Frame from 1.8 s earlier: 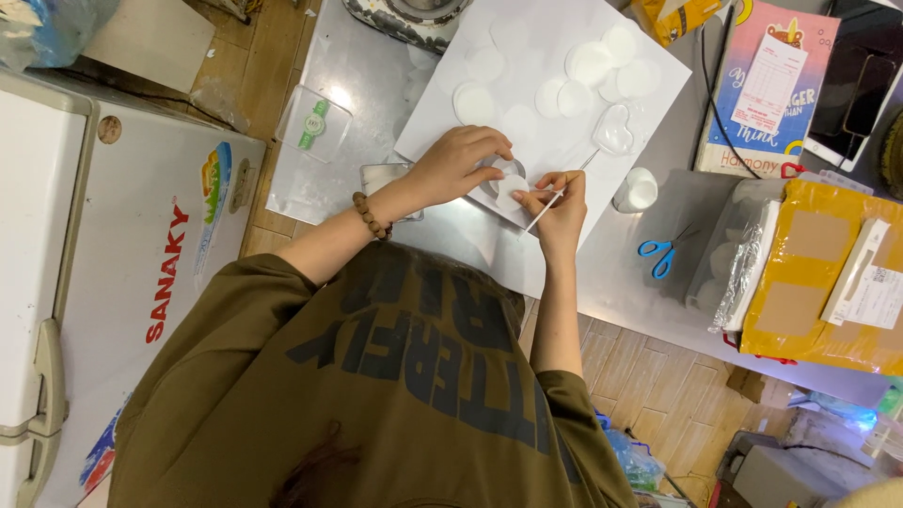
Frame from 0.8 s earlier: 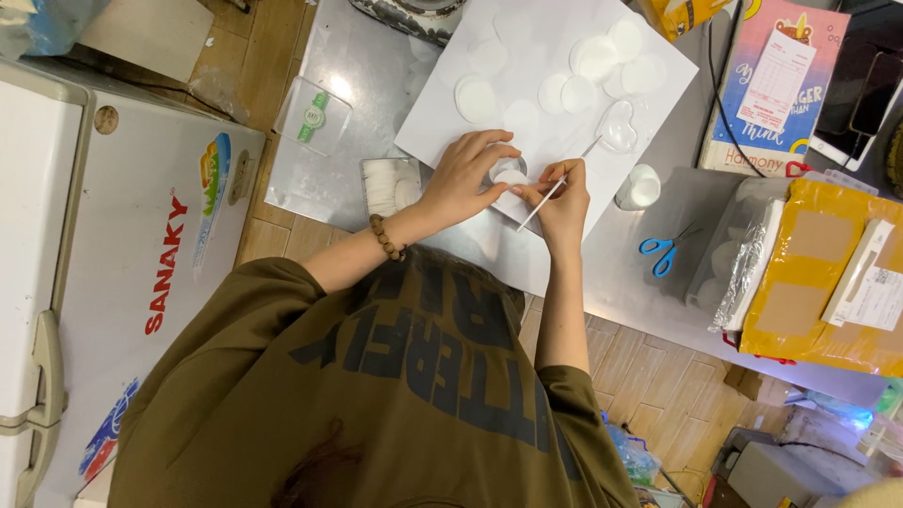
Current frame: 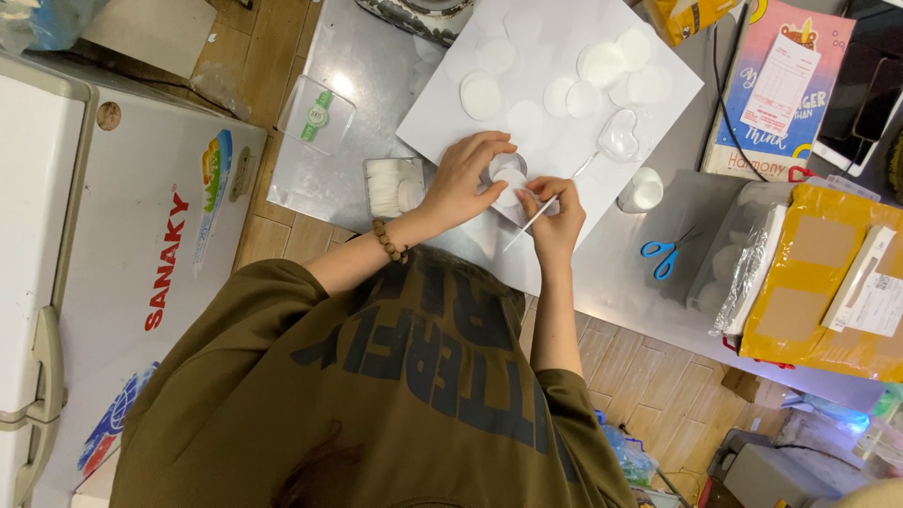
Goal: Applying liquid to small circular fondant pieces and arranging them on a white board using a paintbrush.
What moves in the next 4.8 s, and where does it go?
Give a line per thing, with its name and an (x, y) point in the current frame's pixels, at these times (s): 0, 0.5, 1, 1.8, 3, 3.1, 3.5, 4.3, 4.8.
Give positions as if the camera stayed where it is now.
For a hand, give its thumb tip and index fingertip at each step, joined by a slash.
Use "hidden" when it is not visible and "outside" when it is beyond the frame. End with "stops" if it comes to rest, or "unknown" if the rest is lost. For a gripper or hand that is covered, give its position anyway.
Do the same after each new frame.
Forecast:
thin white paintbrush: (547, 205) (543, 191) (545, 205) (545, 208) (596, 214) (654, 209) (668, 148) (575, 216) (574, 215)
cup-shaped fondant flower: (506, 171) (506, 173) (510, 172) (520, 175) stops
left hand: (505, 185)/(515, 150) (508, 184)/(496, 184) (503, 139)/(491, 132) (473, 98)/(462, 96) (516, 190)/(510, 182) stops
right hand: (513, 190)/(540, 199) (507, 188)/(529, 204) (515, 194)/(533, 209) (520, 199)/(532, 205) (592, 194)/(571, 188) (644, 181)/(628, 159) (655, 128)/(635, 131) (550, 195)/(537, 197) (551, 195)/(537, 200)

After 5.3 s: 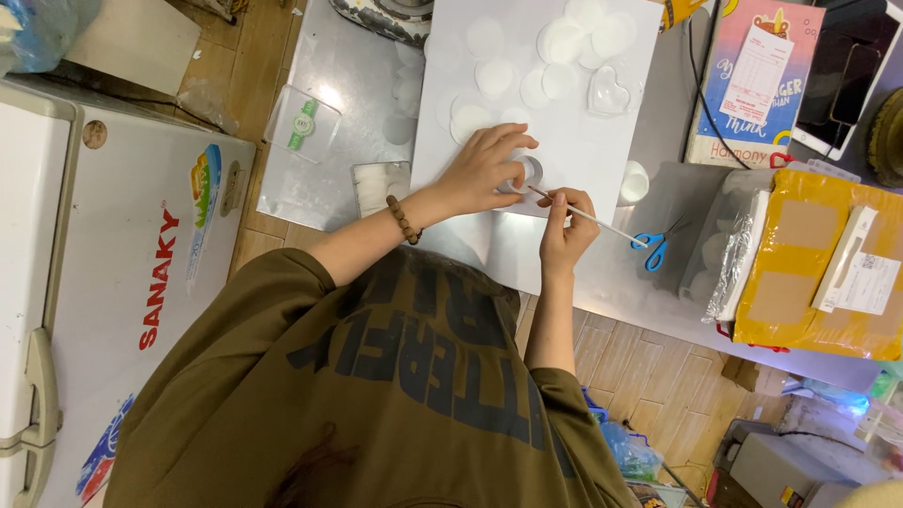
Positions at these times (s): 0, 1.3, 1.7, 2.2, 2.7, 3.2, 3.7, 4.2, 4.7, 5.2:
thin white paintbrush: (587, 216) (573, 216) (580, 214) (627, 239) (619, 247) (583, 235) (587, 235) (577, 233) (560, 221) (554, 212)
cup-shaped fondant flower: (522, 174) (540, 171) (538, 172) (530, 173) (521, 169) (521, 169) (521, 169) (516, 165) (515, 158) (509, 156)
white fondant disc: (485, 37) (485, 37) (485, 37) (485, 37) (485, 37) (501, 49) (523, 100) (561, 192) (535, 167) (519, 161)
left hand: (519, 197)/(513, 186) (522, 186)/(520, 176) (520, 187)/(522, 177) (533, 156)/(533, 155) (534, 156)/(544, 157) (492, 65)/(490, 28) (547, 134)/(574, 115) (506, 182)/(504, 172) (499, 173)/(507, 160) (506, 173)/(520, 138)
right hand: (561, 193)/(545, 196) (550, 190)/(539, 193) (555, 189)/(545, 196) (608, 211)/(597, 210) (613, 220)/(615, 204) (578, 214)/(585, 199) (572, 204)/(589, 202) (556, 191)/(579, 207) (534, 180)/(556, 193) (526, 176)/(550, 185)

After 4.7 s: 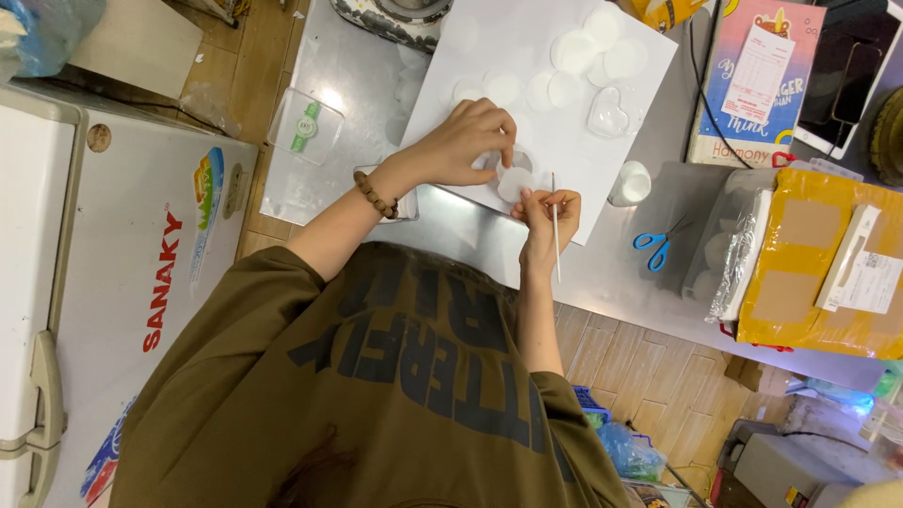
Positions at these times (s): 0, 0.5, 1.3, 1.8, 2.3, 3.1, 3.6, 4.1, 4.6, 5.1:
thin white paintbrush: (555, 227) (549, 219) (537, 216) (535, 218) (536, 220) (523, 222) (521, 221) (527, 225) stops
left hand: (492, 180)/(500, 168) (500, 181)/(513, 146) (501, 181)/(512, 150) (505, 174)/(514, 155) (499, 162)/(513, 148) (499, 164)/(513, 151) (500, 165)/(513, 152) (507, 183)/(500, 178) (500, 183)/(492, 177) (501, 181)/(492, 176)
right hand: (528, 187)/(551, 200) (520, 183)/(544, 192) (506, 185)/(534, 197) (508, 188)/(532, 200) (509, 189)/(532, 202) (511, 190)/(518, 200) (509, 189)/(514, 198) (513, 186)/(515, 202) (509, 184)/(520, 194) (504, 188)/(519, 197)

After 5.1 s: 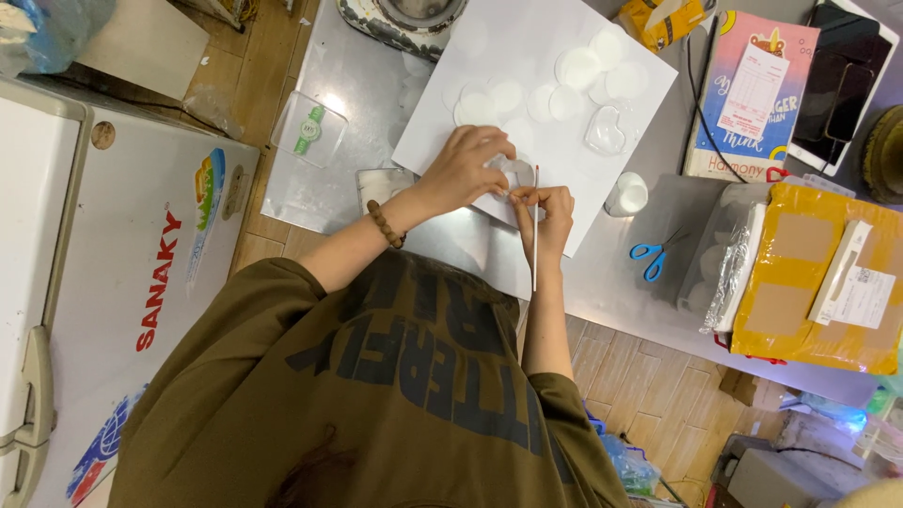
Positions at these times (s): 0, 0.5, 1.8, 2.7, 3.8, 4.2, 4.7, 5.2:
thin white paintbrush: (536, 227) (671, 176) (561, 203) (593, 211) (564, 225) (557, 232) stops
cup-shaped fondant flower: (514, 178) (509, 173) (509, 167) (508, 168) (507, 163) (506, 165) (500, 158) (496, 153)
white fondant disc: (505, 96) (505, 96) (505, 96) (505, 96) (505, 96) (505, 96) (505, 96) (528, 83)
left hand: (508, 188)/(499, 183) (505, 191)/(499, 182) (511, 195)/(503, 182) (504, 189)/(501, 182) (510, 194)/(503, 179) (499, 181)/(498, 177) (487, 170)/(487, 164) (522, 98)/(516, 49)
right hand: (511, 195)/(525, 204) (657, 140)/(631, 144) (534, 183)/(527, 191) (567, 185)/(558, 192) (551, 197)/(558, 187) (545, 202)/(548, 193) stops

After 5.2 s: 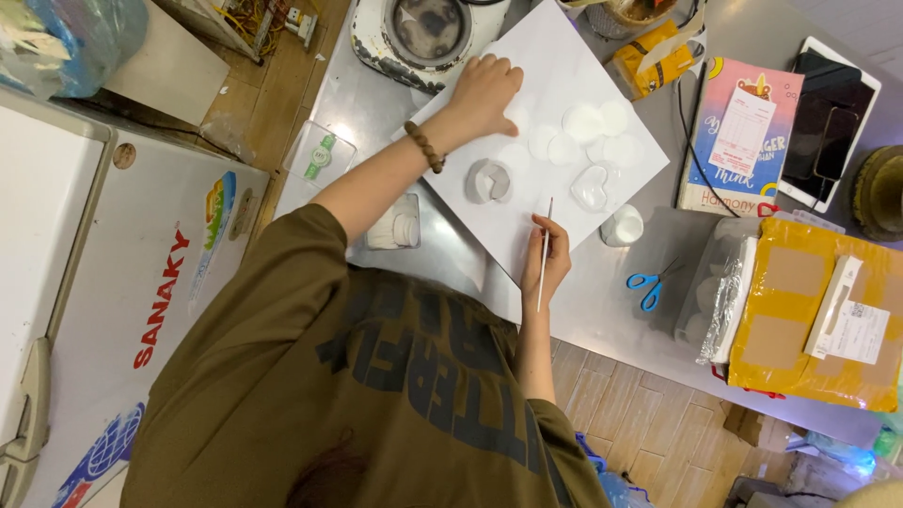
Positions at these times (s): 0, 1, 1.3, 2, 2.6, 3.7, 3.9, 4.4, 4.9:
thin white paintbrush: (545, 254) (559, 229) (547, 220) (533, 212) (528, 218) (523, 218) (522, 221) (524, 226) (635, 233)
white fondant disc: (516, 119) (525, 181) (499, 201) (492, 200) (489, 200) (487, 198) hidden hidden hidden
left hand: (515, 131)/(510, 87) (484, 191)/(488, 184) (481, 190)/(476, 185) (479, 195)/(472, 189) (476, 195)/(472, 189) (487, 203)/(482, 191) stops
right hand: (537, 232)/(537, 219) (533, 188)/(555, 197) (506, 204)/(543, 192) (499, 193)/(533, 182) (494, 195)/(527, 192) (490, 194)/(517, 193) (491, 195)/(515, 197) (495, 196)/(507, 205) (612, 201)/(601, 194)

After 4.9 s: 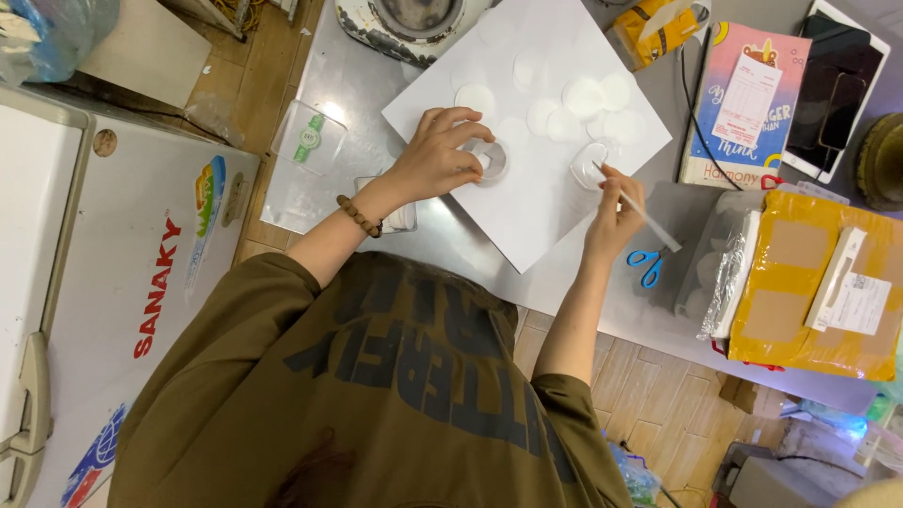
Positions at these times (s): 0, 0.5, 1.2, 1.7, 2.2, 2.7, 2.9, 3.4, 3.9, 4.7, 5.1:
thin white paintbrush: (636, 206) (637, 186) (536, 195) (532, 195) (640, 187) (636, 183) (640, 188) (555, 192) (556, 189) (561, 197) (553, 216)
right hand: (612, 174)/(601, 167) (616, 162)/(601, 170) (499, 177)/(491, 182) (495, 174)/(487, 183) (617, 160)/(605, 166) (614, 157)/(603, 166) (619, 159)/(607, 169) (523, 176)/(516, 179) (525, 173)/(516, 178) (538, 171)/(530, 168) (535, 190)/(529, 180)

